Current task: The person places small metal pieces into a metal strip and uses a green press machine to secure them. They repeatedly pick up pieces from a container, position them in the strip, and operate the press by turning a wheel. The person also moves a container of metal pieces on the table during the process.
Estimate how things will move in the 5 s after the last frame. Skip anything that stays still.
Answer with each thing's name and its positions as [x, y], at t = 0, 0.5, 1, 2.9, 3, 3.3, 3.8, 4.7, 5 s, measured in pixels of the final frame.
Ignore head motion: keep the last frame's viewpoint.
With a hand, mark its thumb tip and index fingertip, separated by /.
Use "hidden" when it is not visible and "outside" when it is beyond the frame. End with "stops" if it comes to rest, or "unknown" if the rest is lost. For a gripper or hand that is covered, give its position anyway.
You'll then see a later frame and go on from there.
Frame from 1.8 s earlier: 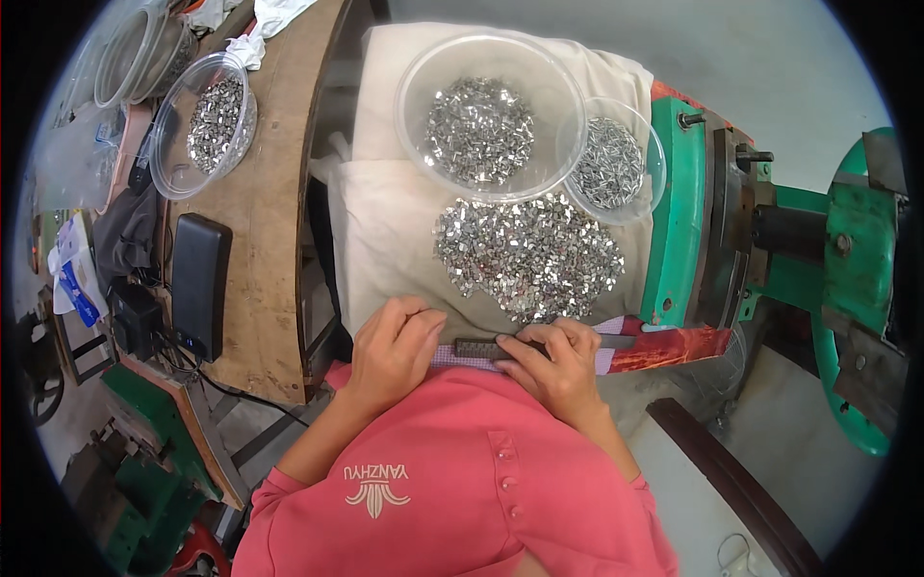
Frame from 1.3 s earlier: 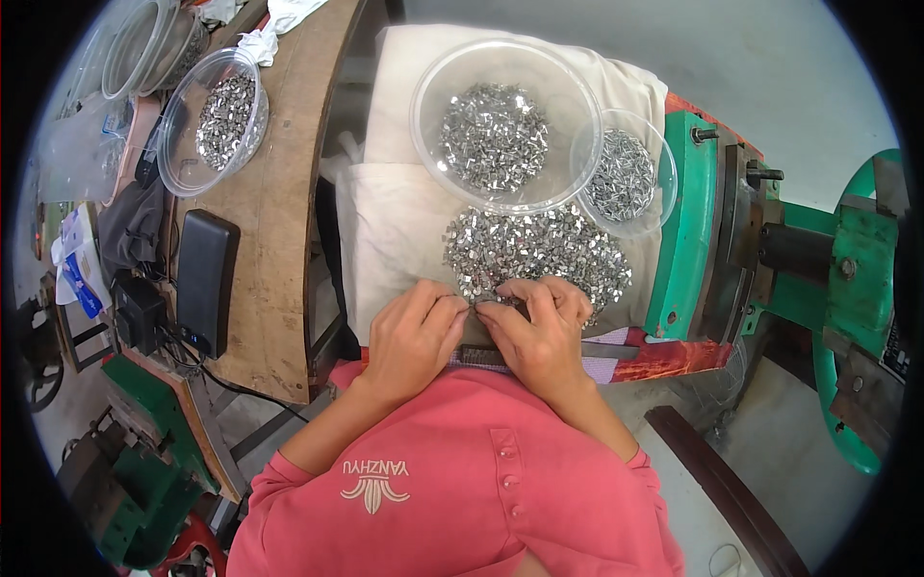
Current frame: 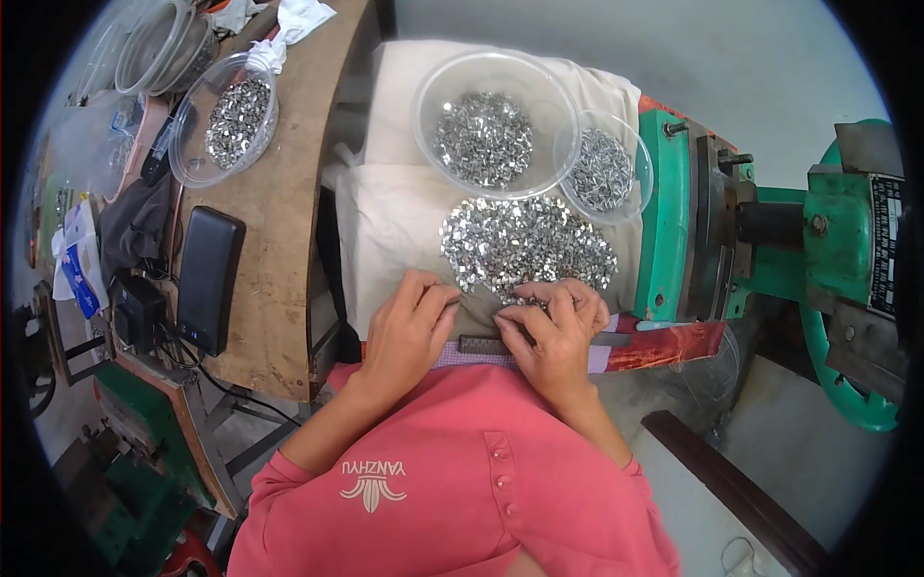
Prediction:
left hand: [449, 311]/[450, 294] [459, 304]/[457, 295] [440, 305]/[444, 294] [456, 303]/[451, 296] [452, 307]/[448, 300] [439, 325]/[437, 312] [426, 330]/[429, 316] [448, 345]/[447, 338] [459, 353]/[457, 342]
right hand: [502, 321]/[509, 315] [496, 333]/[496, 324] [485, 298]/[487, 294] [518, 347]/[524, 340] [516, 348]/[521, 342] [481, 355]/[486, 349] [476, 305]/[471, 298] [482, 306]/[486, 300] [477, 304]/[486, 296]

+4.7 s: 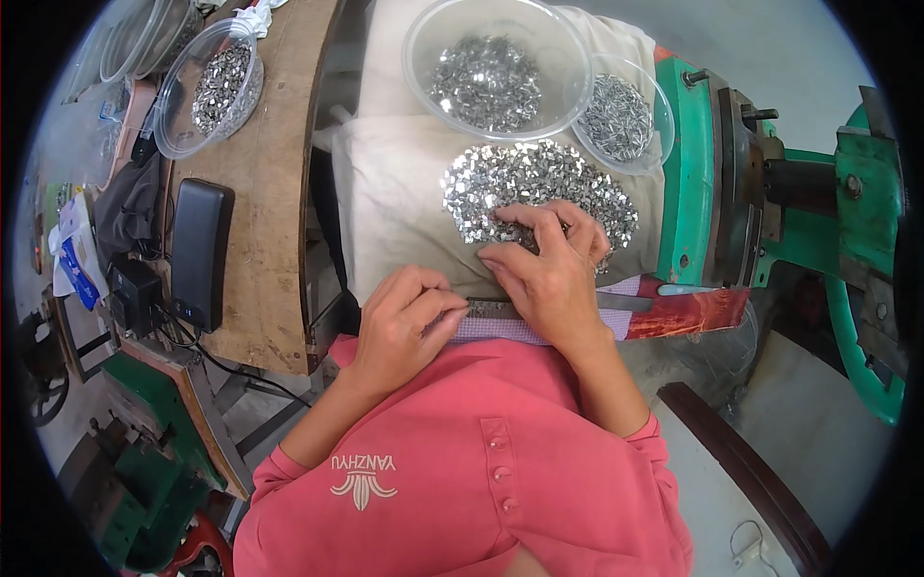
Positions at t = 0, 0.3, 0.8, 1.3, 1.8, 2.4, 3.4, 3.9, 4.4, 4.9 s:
left hand: [455, 310]/[454, 303] [468, 319]/[466, 307] [475, 319]/[476, 305] [470, 330]/[468, 306] [450, 249]/[448, 233] [436, 245]/[430, 236] [443, 251]/[441, 237] [449, 256]/[449, 244] [448, 258]/[447, 246] [445, 266]/[446, 250]
right hand: [493, 266]/[496, 259] [487, 264]/[496, 256] [518, 309]/[526, 302] [498, 265]/[496, 255] [526, 277]/[530, 269] [494, 261]/[498, 253] [490, 255]/[486, 248] [515, 282]/[520, 275] [516, 299]/[517, 291] [497, 264]/[499, 257]

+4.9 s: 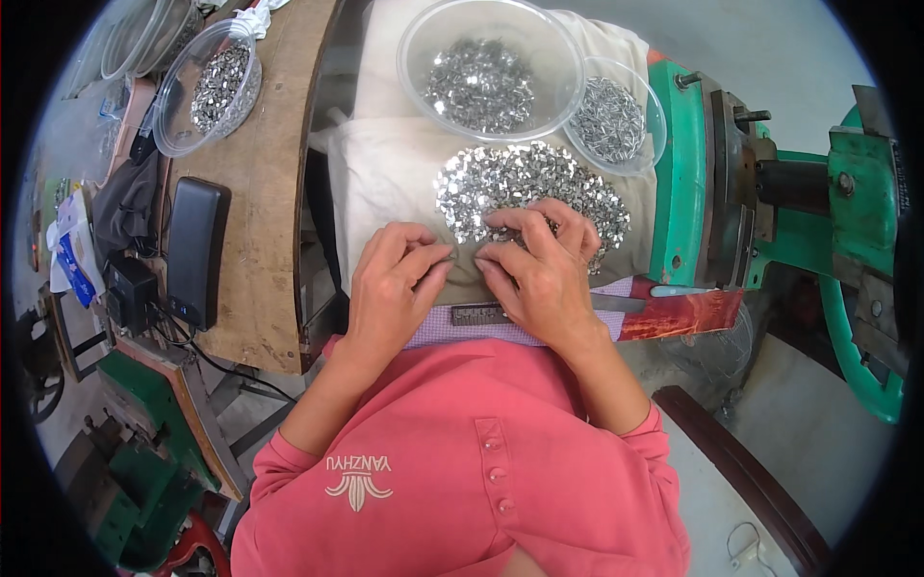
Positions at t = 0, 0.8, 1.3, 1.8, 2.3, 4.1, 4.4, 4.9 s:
left hand: [438, 267]/[439, 251] [465, 324]/[465, 313] [473, 329]/[474, 308] [461, 336]/[463, 312] [450, 332]/[446, 319] [485, 311]/[484, 284] [465, 283]/[471, 264] [453, 274]/[458, 259]
right hand: [489, 265]/[491, 258] [508, 314]/[514, 308] [511, 326]/[516, 316] [505, 332]/[507, 322] [511, 309]/[511, 302] [515, 280]/[504, 259] [534, 281]/[535, 273] [496, 267]/[497, 260]

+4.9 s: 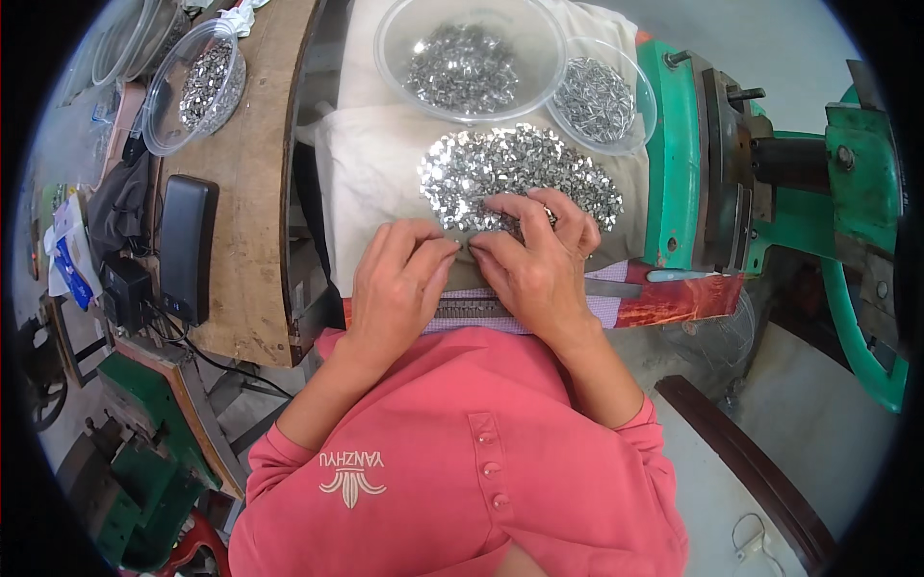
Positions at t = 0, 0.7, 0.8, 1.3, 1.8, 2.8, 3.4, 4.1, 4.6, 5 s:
dark slotted metal strip: [471, 307] [471, 307] [471, 307] [471, 307] [482, 308] [495, 311] [494, 307] [509, 306] stops
left hand: [442, 261]/[446, 247] [448, 259]/[448, 244] [449, 258]/[449, 243] [420, 278]/[416, 265] [468, 318]/[466, 301] [488, 322]/[482, 296] [482, 326]/[476, 298] [490, 314]/[485, 306] stops
right hand: [486, 254]/[486, 246] [497, 273]/[503, 268] [506, 299]/[514, 295] [479, 270]/[488, 264] [480, 253]/[488, 245] [490, 251]/[486, 241] [512, 259]/[517, 251] [527, 303]/[529, 296] [509, 271]/[512, 264] [520, 282]/[527, 277]

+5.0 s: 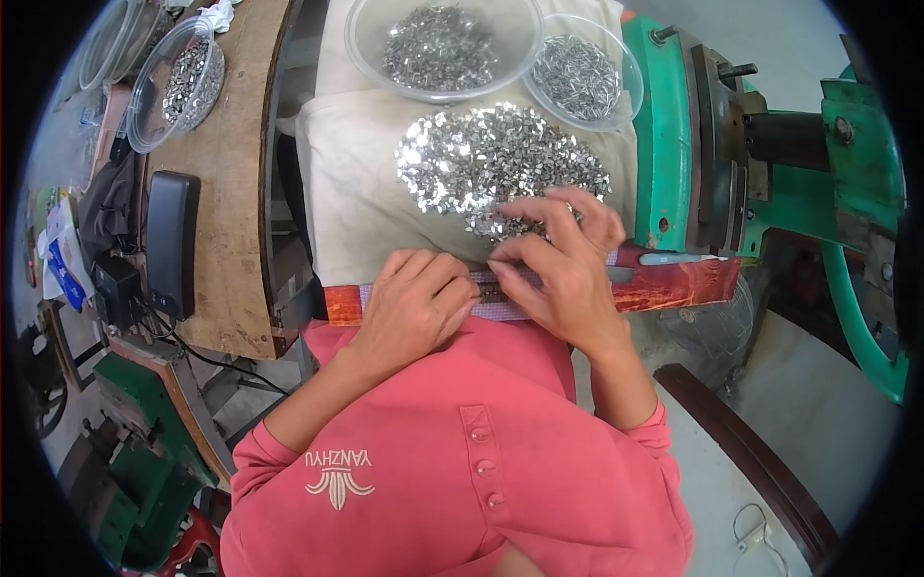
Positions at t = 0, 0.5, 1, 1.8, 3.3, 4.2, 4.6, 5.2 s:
dark slotted metal strip: [488, 293] [488, 292] [460, 294] [466, 272] [479, 272] [476, 280] stops
left hand: [472, 304]/[465, 294] [469, 308]/[468, 294] [412, 316]/[405, 287] [424, 292]/[423, 257] [433, 264]/[435, 233] [627, 88]/[627, 85] [620, 83]/[611, 71] [618, 72]/[617, 67]
right hand: [504, 267]/[511, 261] [511, 296]/[514, 294] [503, 307]/[508, 283] [493, 295]/[479, 281] [566, 100]/[566, 98] [644, 74]/[634, 74] [633, 77]/[614, 72] [633, 71]/[622, 71]

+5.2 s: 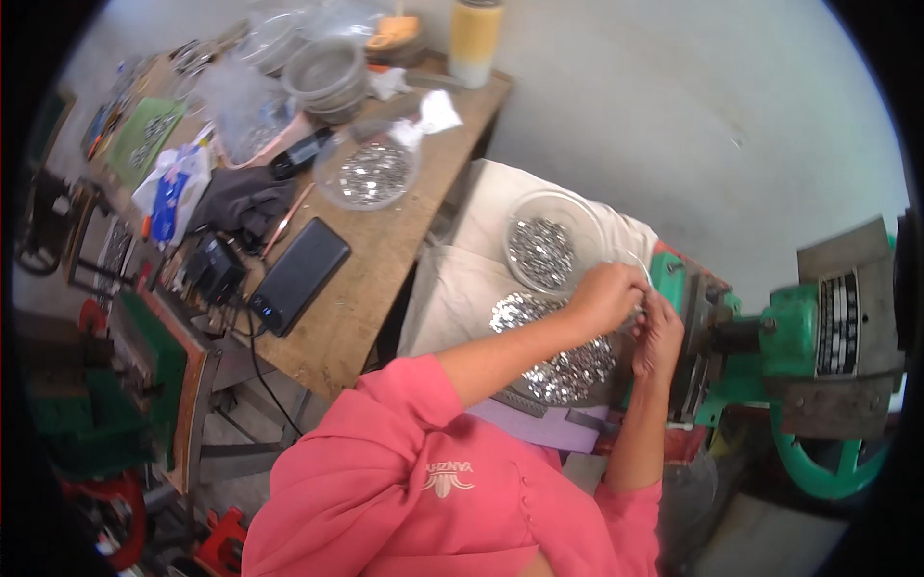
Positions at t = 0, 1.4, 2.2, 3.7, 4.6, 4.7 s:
dark slotted metal strip: [517, 402] [487, 390] [474, 387] [480, 388] stops
left hand: [640, 293]/[640, 288] [463, 396]/[468, 375] stops
right hand: [650, 290]/[644, 288] [504, 374]/[508, 369] [480, 383]/[487, 377] [486, 388]/[495, 380] [496, 391]/[506, 383] [494, 391]/[505, 383]

